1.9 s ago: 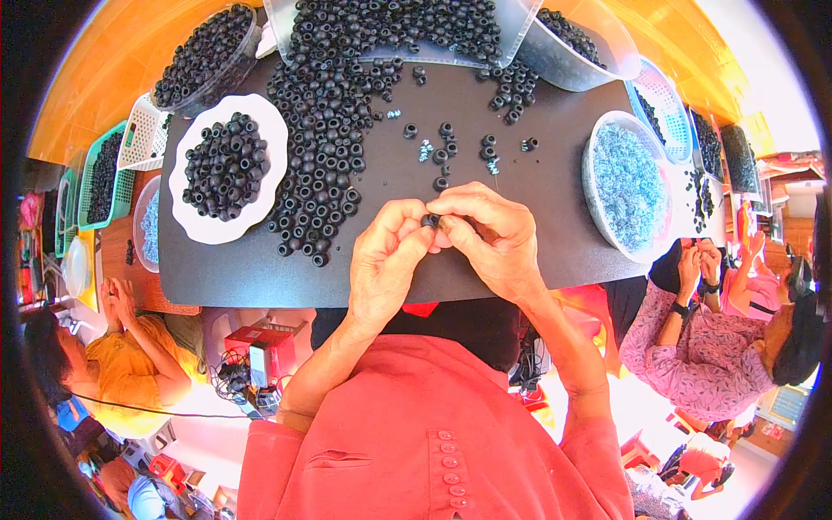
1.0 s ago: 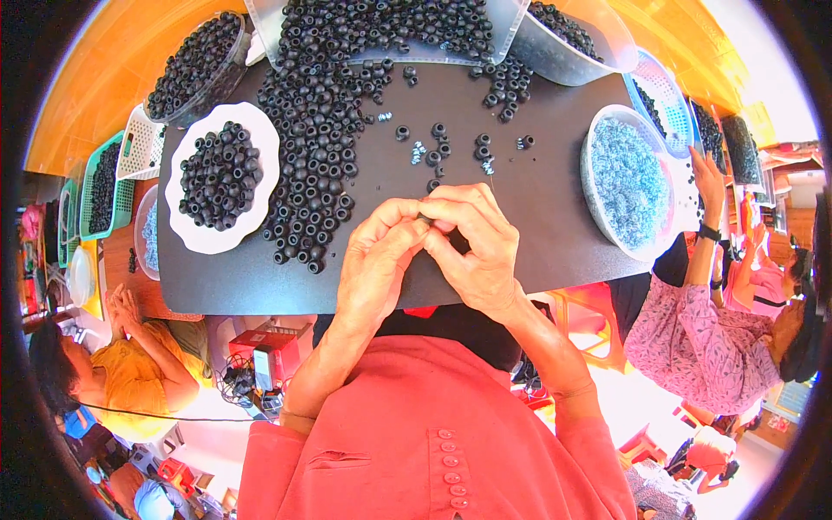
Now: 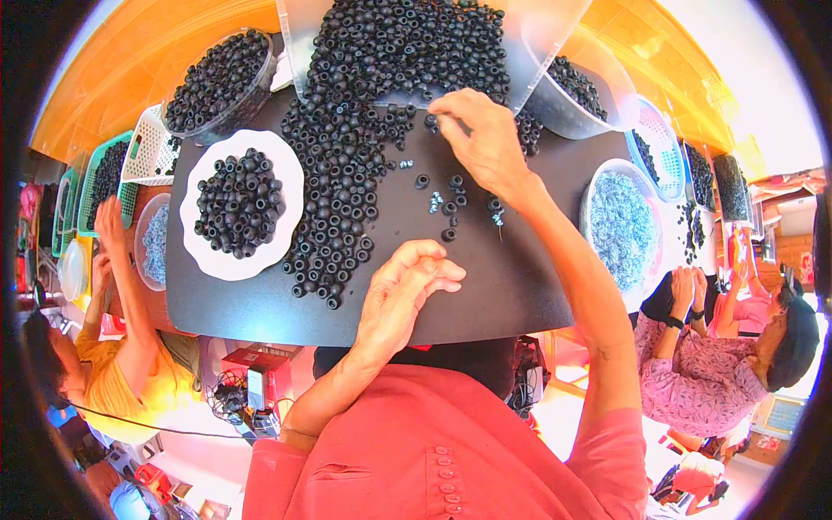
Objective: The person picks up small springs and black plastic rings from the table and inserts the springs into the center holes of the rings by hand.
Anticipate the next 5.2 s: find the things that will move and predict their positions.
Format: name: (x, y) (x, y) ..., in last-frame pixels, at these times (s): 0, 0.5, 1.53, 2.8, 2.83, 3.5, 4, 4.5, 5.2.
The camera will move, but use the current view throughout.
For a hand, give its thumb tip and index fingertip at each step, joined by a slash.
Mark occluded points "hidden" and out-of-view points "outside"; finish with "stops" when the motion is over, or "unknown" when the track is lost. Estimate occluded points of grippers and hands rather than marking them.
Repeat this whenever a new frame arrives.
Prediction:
small tangle of blue springs: (406, 164) (406, 164) (474, 94) (544, 150) (558, 149) (558, 149) (606, 140) (637, 135) (468, 93)
black plastic ring: (432, 121) (448, 144) (444, 151) stops
right hand: (444, 119)/(439, 111) (454, 152)/(442, 133) (468, 115)/(473, 96) (503, 191)/(506, 185) (506, 191)/(509, 184) (572, 159)/(575, 155) (603, 149)/(607, 145) (634, 140)/(637, 134) (484, 202)/(489, 190)

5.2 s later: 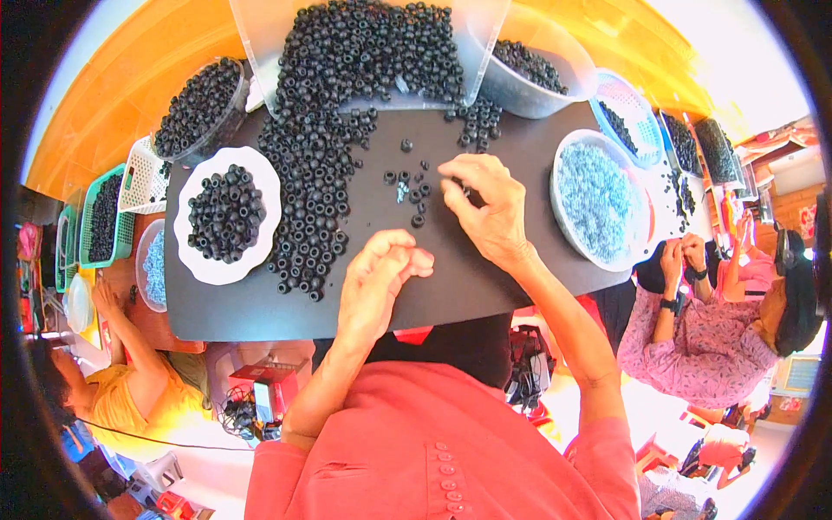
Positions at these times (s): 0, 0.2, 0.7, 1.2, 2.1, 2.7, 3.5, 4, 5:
small tangle of blue springs: (402, 84) (365, 57) (365, 57) (381, 67) (429, 88) (413, 111) stops
black plastic ring: (406, 146) (406, 146) (406, 146) (406, 146) (406, 146) (406, 146) (406, 146) (403, 144) (418, 215)
left hand: (400, 245)/(413, 236) (398, 254)/(410, 244) (400, 253)/(414, 242) (410, 259)/(423, 255) (404, 257)/(417, 248) (405, 258)/(417, 248) (405, 260)/(417, 251) (395, 145)/(394, 128) (422, 230)/(420, 209)
right hand: (447, 187)/(449, 174) (479, 183)/(479, 173) (451, 144)/(447, 135) (393, 81)/(390, 68) (448, 97)/(449, 81) (442, 94)/(434, 84) (431, 119)/(424, 112) (466, 170)/(466, 158) (429, 217)/(429, 205)

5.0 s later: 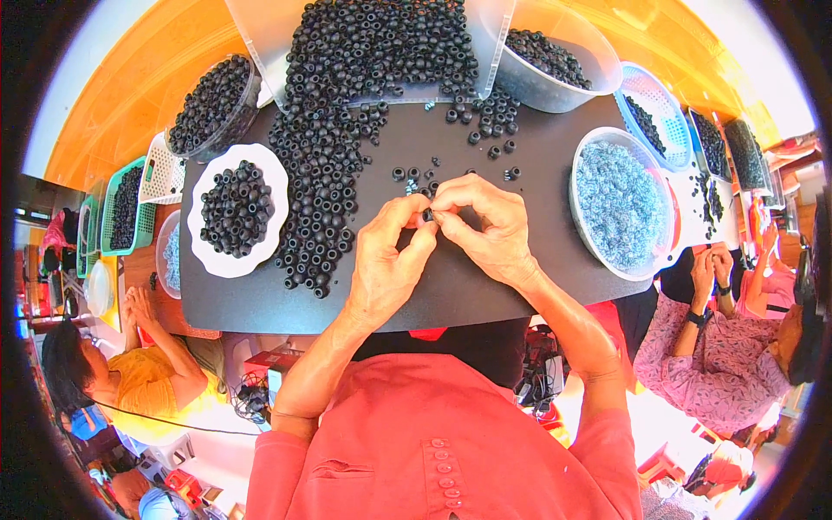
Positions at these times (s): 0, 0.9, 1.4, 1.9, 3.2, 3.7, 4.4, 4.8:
black plastic ring: (428, 214) (407, 237) (408, 234) (416, 232) stops
left hand: (432, 231)/(430, 208) (397, 241)/(415, 235) (399, 236)/(417, 233) (416, 245)/(417, 224) (407, 240)/(415, 228) (413, 245)/(413, 232) (414, 245)/(420, 230) (413, 246)/(414, 237)
right hand: (439, 217)/(438, 205) (444, 158)/(437, 149) (431, 210)/(425, 202) (433, 228)/(425, 212) (422, 238)/(418, 224) (425, 235)/(423, 223) (431, 239)/(422, 229) (429, 238)/(424, 233)

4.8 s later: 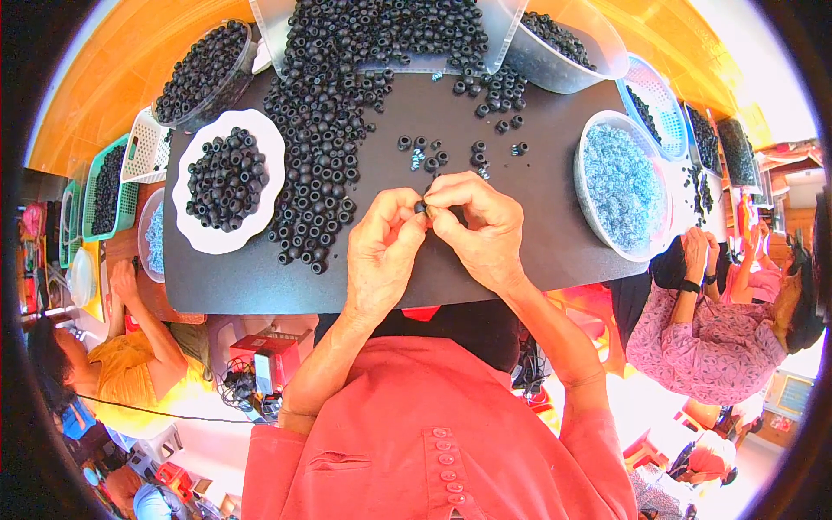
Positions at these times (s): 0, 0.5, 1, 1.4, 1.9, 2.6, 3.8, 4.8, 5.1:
black plastic ring: (421, 207) (422, 209) (421, 216) (418, 215) (580, 41) hidden hidden hidden hidden
black plastic ring: (420, 142) (420, 142) (420, 142) (420, 142) (420, 142) (424, 140) (417, 223) stops
small tangle of blue springs: (484, 173) (484, 173) (484, 173) (484, 173) (484, 173) hidden (486, 175) (467, 171) (460, 169)
small metal spring: hidden hidden hidden hidden hidden hidden hidden (451, 197) (432, 223)
left hand: (419, 217)/(420, 208) (415, 216)/(427, 206) (411, 217)/(430, 211) (404, 216)/(420, 207) (383, 191)/(408, 191) (390, 201)/(412, 196) (409, 231)/(417, 217) (413, 226)/(422, 217) (417, 224)/(425, 215)
right hand: (436, 210)/(432, 203) (431, 223)/(424, 195) (428, 220)/(421, 200) (419, 228)/(417, 200) (571, 44)/(578, 34) (431, 147)/(421, 131) (484, 177)/(481, 165) (460, 202)/(453, 191) (443, 224)/(434, 215)

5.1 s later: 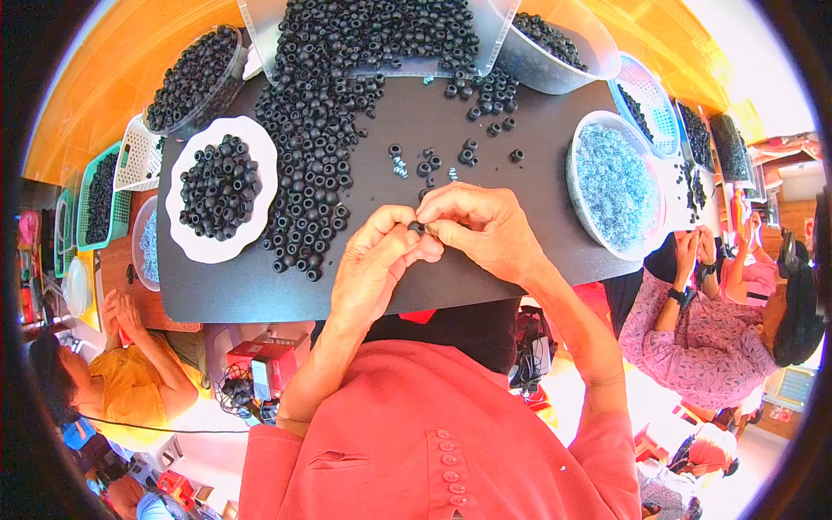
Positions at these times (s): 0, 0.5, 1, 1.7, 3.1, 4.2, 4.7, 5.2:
left hand: (409, 229)/(418, 220) (412, 233)/(419, 218) (410, 233)/(419, 218) (409, 236)/(419, 220) (410, 230)/(425, 221) (409, 229)/(422, 217) (422, 236)/(427, 227) (428, 240)/(429, 231)
right hand: (436, 229)/(426, 220) (433, 227)/(421, 216) (433, 227)/(424, 217) (438, 138)/(432, 128) (430, 236)/(418, 217) (426, 238)/(417, 207) (433, 235)/(432, 218) (441, 236)/(439, 224)

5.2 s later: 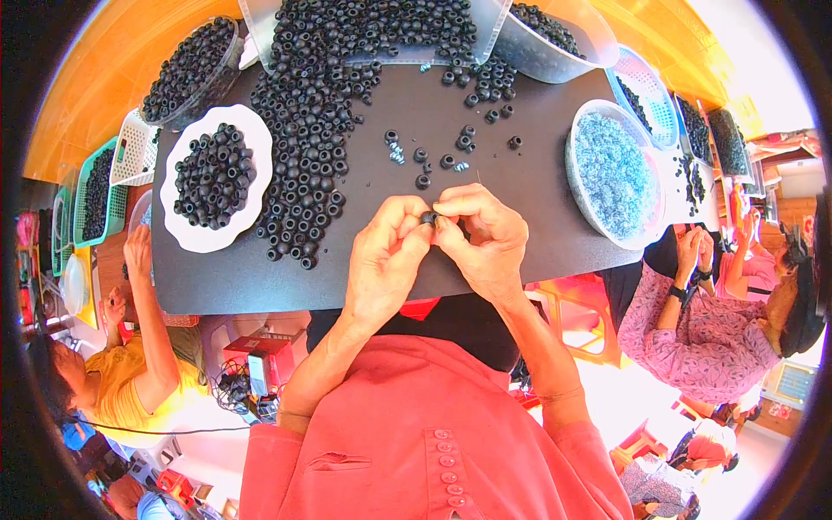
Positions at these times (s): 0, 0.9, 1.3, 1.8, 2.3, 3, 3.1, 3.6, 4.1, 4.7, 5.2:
black plastic ring: (428, 218) (428, 214) (428, 210) (428, 212) (427, 212) (463, 173) (538, 83) hidden hidden hidden hidden
small tangle of blue springs: (460, 166) (460, 166) (460, 166) (460, 166) (460, 166) (460, 166) (460, 166) (461, 167) (453, 203) (437, 212) (442, 213)
left hand: (426, 227)/(428, 217) (416, 216)/(436, 206) (416, 213)/(435, 206) (414, 211)/(438, 211) (408, 210)/(437, 212) (392, 202)/(430, 218) (385, 199)/(420, 213) (398, 203)/(426, 209) (432, 222)/(437, 202) (431, 224)/(433, 201) (433, 220)/(437, 211)
right hand: (440, 223)/(437, 210) (431, 227)/(430, 199) (429, 225)/(427, 196) (425, 227)/(427, 192) (423, 227)/(432, 189) (455, 189)/(462, 163) (529, 96)/(537, 76) (470, 182)/(466, 160) (466, 202)/(465, 191) (453, 218)/(449, 208) (456, 221)/(454, 212)

